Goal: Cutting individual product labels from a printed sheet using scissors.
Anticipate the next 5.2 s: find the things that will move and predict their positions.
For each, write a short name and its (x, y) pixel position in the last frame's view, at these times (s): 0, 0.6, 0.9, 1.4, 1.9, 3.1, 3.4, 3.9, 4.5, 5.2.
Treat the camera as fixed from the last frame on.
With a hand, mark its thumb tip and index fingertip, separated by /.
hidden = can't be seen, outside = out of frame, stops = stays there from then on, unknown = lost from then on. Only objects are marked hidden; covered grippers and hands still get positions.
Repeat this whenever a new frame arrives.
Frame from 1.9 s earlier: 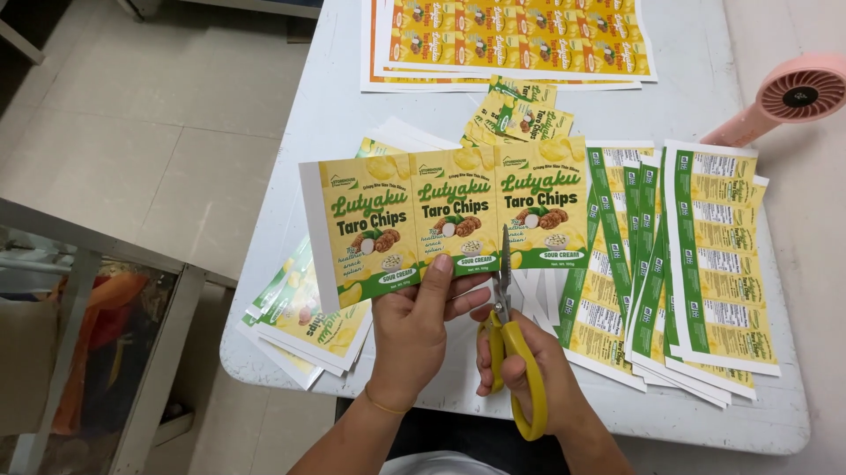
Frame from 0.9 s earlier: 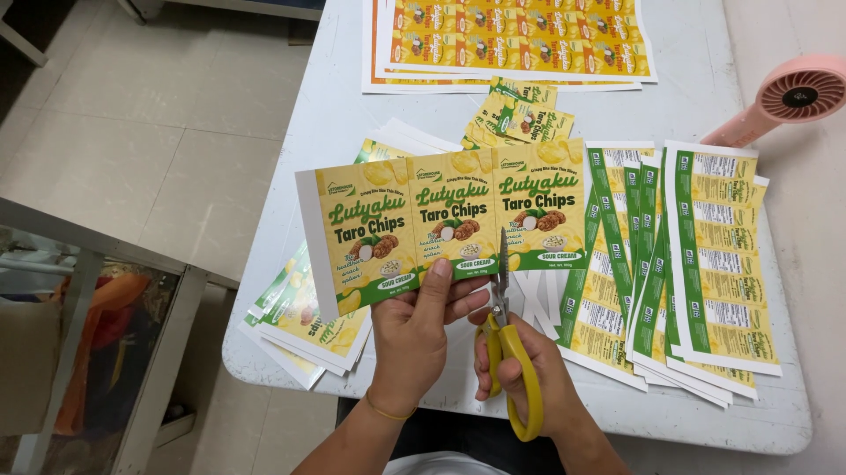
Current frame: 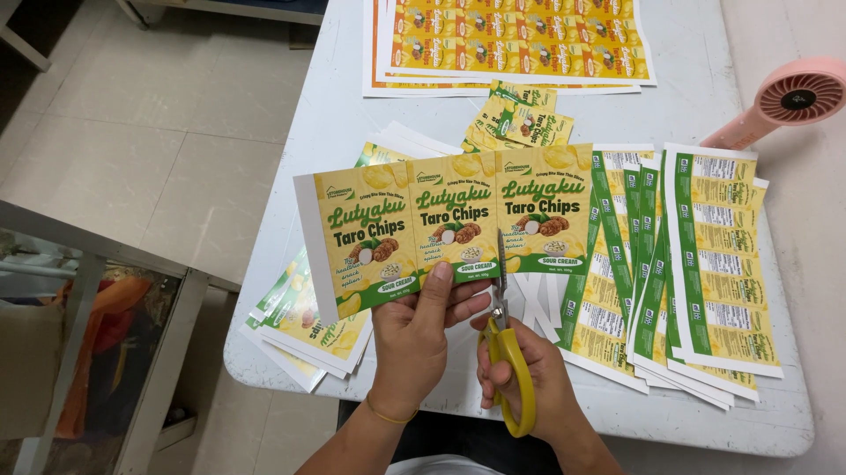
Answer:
yellow-handled scissors: (502, 332) (506, 331) (507, 331) (505, 330) (513, 331) (514, 332) (513, 330) (510, 311) (502, 266) (552, 266)
strip of yellow-green Taro Chips labels: (447, 224) (457, 244) (459, 250) (456, 251) (466, 264) (466, 267) (464, 268) (455, 261) (447, 225) (460, 260)
left hand: (447, 266)/(468, 273) (454, 283)/(476, 288) (456, 291)/(481, 299) (454, 290)/(478, 302) (458, 305)/(476, 298) (460, 306)/(487, 323) (460, 307)/(484, 321) (458, 298)/(478, 309) (453, 258)/(477, 279) (448, 296)/(444, 282)
right hand: (495, 367)/(470, 329) (511, 364)/(469, 324) (508, 365)/(476, 339) (489, 357)/(481, 343) (516, 363)/(477, 327) (515, 362)/(481, 333) (515, 362)/(476, 332) (500, 335)/(477, 317) (489, 270)/(468, 280) (506, 297)/(517, 284)

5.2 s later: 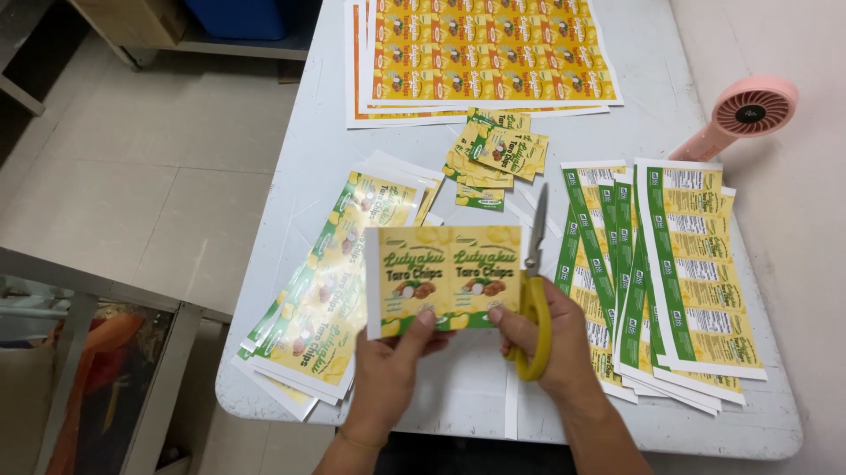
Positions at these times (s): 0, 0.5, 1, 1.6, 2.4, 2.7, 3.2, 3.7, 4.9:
yellow-handled scissors: (533, 281) (498, 381) (490, 357) (491, 355) (491, 356) (490, 353) (488, 352) (488, 354) (497, 352)
strip of yellow-green Taro Chips labels: (444, 280) (441, 223) (465, 234) (467, 239) (468, 239) (467, 238) (468, 237) (473, 243) (486, 277)
left hand: (433, 316)/(431, 302) (412, 271)/(418, 256) (434, 284)/(440, 268) (436, 289)/(444, 272) (437, 289)/(446, 274) (437, 288)/(447, 274) (437, 288)/(445, 271) (439, 292)/(448, 279) (451, 321)/(454, 302)
right hand: (490, 313)/(501, 300) (518, 422)/(464, 372) (505, 402)/(456, 352) (503, 399)/(458, 354) (501, 399)/(457, 354) (499, 398)/(457, 355) (492, 398)/(457, 353) (499, 399)/(460, 354) (504, 394)/(459, 348)

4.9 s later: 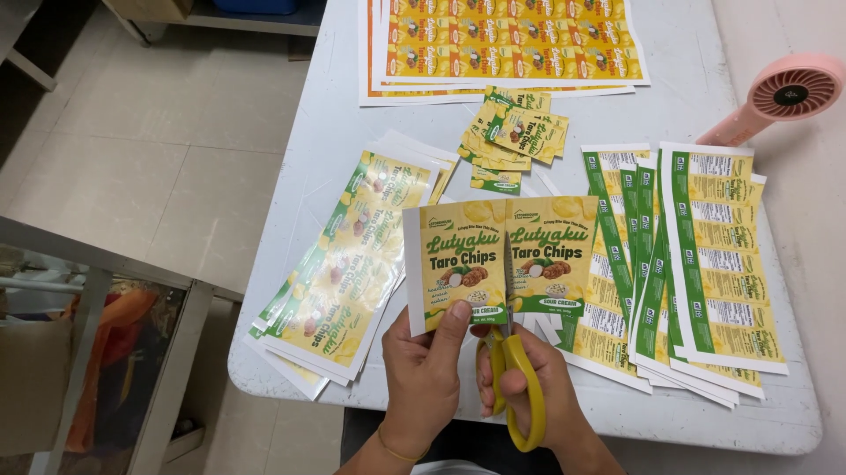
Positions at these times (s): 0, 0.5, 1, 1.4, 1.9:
yellow-handled scissors: (509, 338) (508, 339) (507, 335) (504, 319) (494, 264)
strip of yellow-green Taro Chips labels: (500, 261) (498, 266) (495, 269) (486, 262) (474, 219)
left hand: (463, 305)/(466, 286) (462, 310)/(467, 290) (463, 312)/(472, 306) (460, 304)/(465, 295) (456, 255)/(461, 248)
right hand: (516, 381)/(469, 333) (514, 383)/(469, 336) (508, 371)/(475, 338) (505, 344)/(482, 343) (490, 265)/(475, 289)

